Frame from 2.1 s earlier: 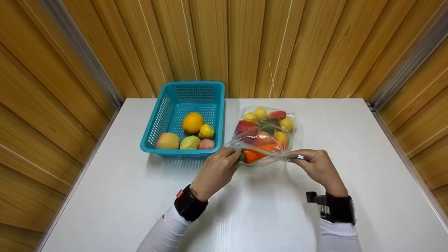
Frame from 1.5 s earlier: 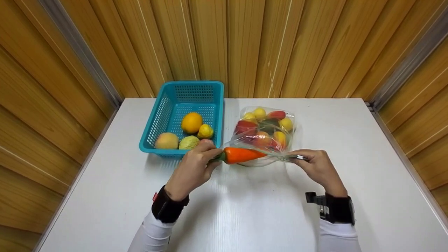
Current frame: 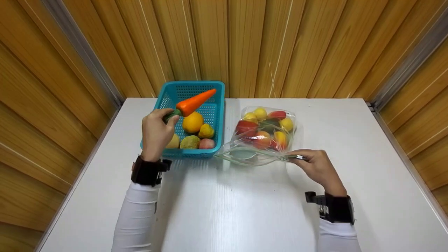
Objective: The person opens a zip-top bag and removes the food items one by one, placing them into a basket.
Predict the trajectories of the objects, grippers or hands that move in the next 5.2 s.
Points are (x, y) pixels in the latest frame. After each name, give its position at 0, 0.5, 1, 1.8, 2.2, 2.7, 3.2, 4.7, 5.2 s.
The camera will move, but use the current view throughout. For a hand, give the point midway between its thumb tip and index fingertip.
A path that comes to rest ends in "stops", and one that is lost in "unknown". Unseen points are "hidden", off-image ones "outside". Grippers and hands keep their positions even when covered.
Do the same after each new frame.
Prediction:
orange carrot with green top: (192, 104) (182, 103) (176, 110) hidden hidden hidden (178, 120) stops
left hand: (180, 115) (177, 109) (175, 111) (181, 125) (183, 128) (196, 125) (225, 128) (281, 135) (282, 133)

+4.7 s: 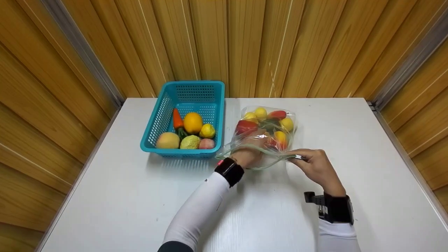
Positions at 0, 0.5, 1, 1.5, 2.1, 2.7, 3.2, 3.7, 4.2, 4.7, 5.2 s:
red-yellow apple: (266, 141) (267, 142) (265, 145) (259, 148) (256, 157) (253, 159) (252, 162) (248, 164) (238, 154) (217, 125) hidden
left hand: (281, 135) (282, 133) (273, 141) (274, 148) (264, 159) (260, 161) (259, 165) (257, 167) (246, 156) (224, 124) unknown

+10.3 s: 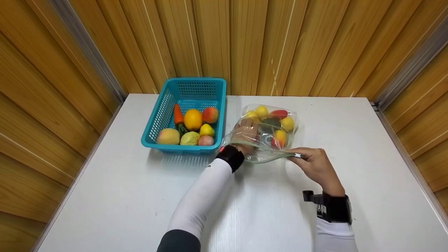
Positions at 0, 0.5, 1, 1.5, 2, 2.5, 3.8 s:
red bell pepper: (249, 132) (253, 139) (257, 147) (252, 159) (251, 163) (249, 161) (244, 150)
left hand: (270, 133) (263, 140) (265, 149) (262, 161) (262, 165) (261, 166) (253, 161)

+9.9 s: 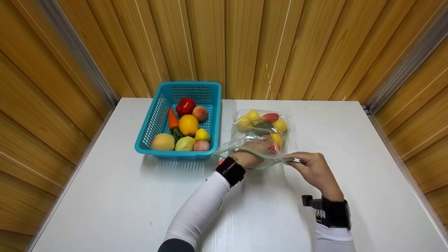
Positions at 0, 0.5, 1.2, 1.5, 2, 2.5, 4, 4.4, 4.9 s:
yellow-red mango: (275, 143) (275, 143) (272, 146) (270, 147) (265, 150) (264, 148) (246, 160) (237, 158) (226, 149)
left hand: (277, 153) (287, 151) (280, 151) (278, 148) (271, 146) (269, 145) (253, 166) (247, 163) (231, 149)

